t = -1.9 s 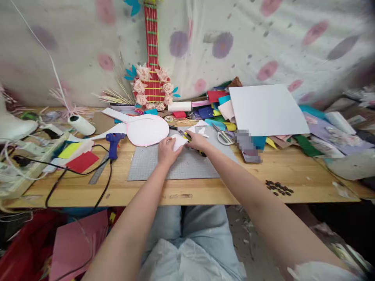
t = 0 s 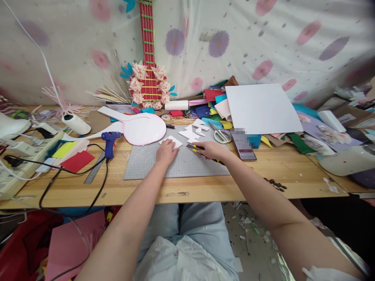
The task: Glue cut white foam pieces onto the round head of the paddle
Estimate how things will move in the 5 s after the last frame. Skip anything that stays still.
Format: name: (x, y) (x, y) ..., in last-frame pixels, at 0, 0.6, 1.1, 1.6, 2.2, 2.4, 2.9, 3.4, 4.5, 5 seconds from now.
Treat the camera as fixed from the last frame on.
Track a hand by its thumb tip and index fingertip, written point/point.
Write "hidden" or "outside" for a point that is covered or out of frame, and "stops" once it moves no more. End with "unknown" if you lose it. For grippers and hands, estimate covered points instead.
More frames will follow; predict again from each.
yellow and black utility knife: (200, 150) (180, 134) (176, 134) (188, 143) (194, 144) (192, 142) (202, 134) (174, 136) (192, 147) (187, 143)
left hand: (178, 148)/(176, 144) (181, 152)/(179, 145) (178, 150)/(178, 145) (178, 149)/(177, 144) (179, 149)/(174, 139) (177, 148)/(171, 139) (175, 152)/(177, 141) (174, 149)/(176, 148) (174, 147)/(171, 143) (173, 147)/(168, 142)
right hand: (198, 151)/(193, 144) (181, 137)/(180, 133) (179, 136)/(176, 132) (190, 145)/(186, 141) (185, 142)/(189, 129) (181, 138)/(183, 131) (194, 132)/(197, 131) (178, 137)/(176, 135) (183, 141)/(185, 136) (179, 132)/(179, 132)

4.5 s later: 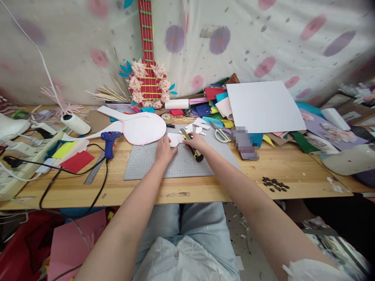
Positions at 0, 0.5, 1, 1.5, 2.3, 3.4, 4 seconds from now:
yellow and black utility knife: (192, 146) (187, 143) (192, 134) (183, 135) (179, 138) (169, 136) (181, 144)
right hand: (183, 141)/(185, 136) (180, 132)/(179, 132) (185, 127)/(188, 125) (182, 134)/(182, 134) (183, 140)/(182, 140) (172, 139)/(171, 138) (185, 145)/(182, 144)

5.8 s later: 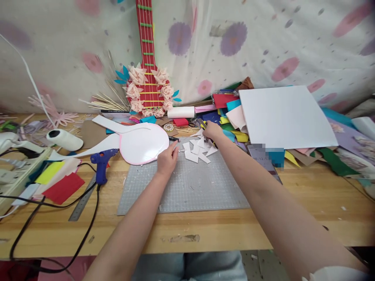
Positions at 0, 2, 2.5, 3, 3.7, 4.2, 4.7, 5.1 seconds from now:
yellow and black utility knife: (205, 129) (186, 147) (169, 147) (218, 137) (228, 161) (220, 165) (207, 167) (202, 162)
long white foam sheet with curved edge: (105, 144) hidden hidden (187, 158) (184, 173) (188, 178) (179, 164) (136, 169)
white paddle with pink-edged round head: (143, 143) (152, 133) (123, 154) (125, 188) stops
pile of white foam scraps: (198, 148) (209, 156) stops
right hand: (206, 134)/(206, 126) (183, 139)/(187, 136) (164, 140)/(169, 137) (212, 132)/(209, 140) (212, 156)/(215, 153) (204, 167)/(205, 157) (193, 161)/(197, 155) (192, 149)/(194, 149)

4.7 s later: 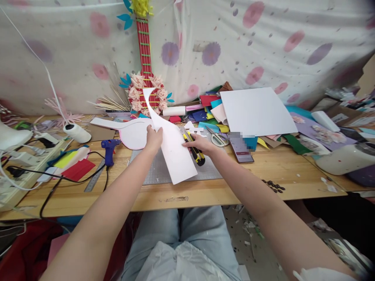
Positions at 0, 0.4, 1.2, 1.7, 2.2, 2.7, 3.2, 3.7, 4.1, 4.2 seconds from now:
yellow and black utility knife: (194, 148) (192, 148) (180, 140) (184, 144) (194, 145) (183, 141) (180, 142) (200, 149) (189, 144) (189, 144)
long white foam sheet with curved edge: (173, 148) (138, 153) (129, 171) (129, 174) (137, 170) (145, 166) (143, 168) (144, 167) (145, 163) (145, 163)
right hand: (182, 143)/(186, 140) (183, 138)/(185, 139) (180, 143)/(180, 141) (186, 147)/(185, 145) (188, 145)/(188, 145) (181, 142)/(180, 139) (181, 145)/(180, 143) (189, 149)/(189, 147) (182, 136)/(185, 135) (182, 135)/(186, 134)

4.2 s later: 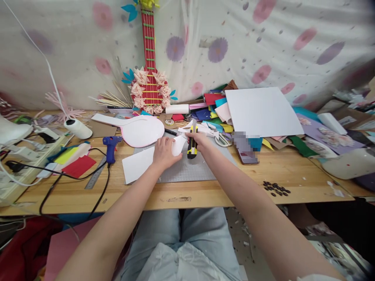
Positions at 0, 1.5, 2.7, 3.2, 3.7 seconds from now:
yellow and black utility knife: (192, 143) (183, 140) (195, 146) (178, 138) (177, 138)
long white foam sheet with curved edge: (146, 161) (153, 154) (157, 151) (154, 158) (158, 157)
left hand: (180, 153)/(175, 142) (174, 151)/(172, 144) (183, 153)/(173, 138) (179, 148)/(168, 141) (171, 149)/(168, 144)
right hand: (185, 133)/(189, 133) (185, 142)/(183, 141) (187, 132)/(187, 138) (180, 142)/(177, 136) (180, 140)/(177, 139)

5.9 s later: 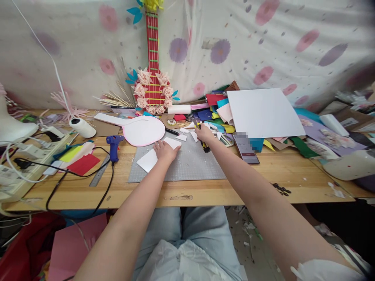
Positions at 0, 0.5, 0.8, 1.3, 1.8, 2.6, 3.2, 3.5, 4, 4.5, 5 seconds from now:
yellow and black utility knife: (188, 141) (179, 137) (177, 136) (189, 147) (205, 150) (204, 139) (179, 138) (188, 143) (199, 144) (178, 138) (186, 144)
long white foam sheet with curved edge: (156, 155) (163, 157) (164, 157) (165, 157) (166, 154) (164, 152) stops
left hand: (179, 146)/(164, 141) (178, 152)/(175, 147) (174, 150)/(174, 144) (179, 151)/(174, 145) (182, 152)/(176, 143) (176, 159)/(179, 150) (177, 156)/(177, 149) stops

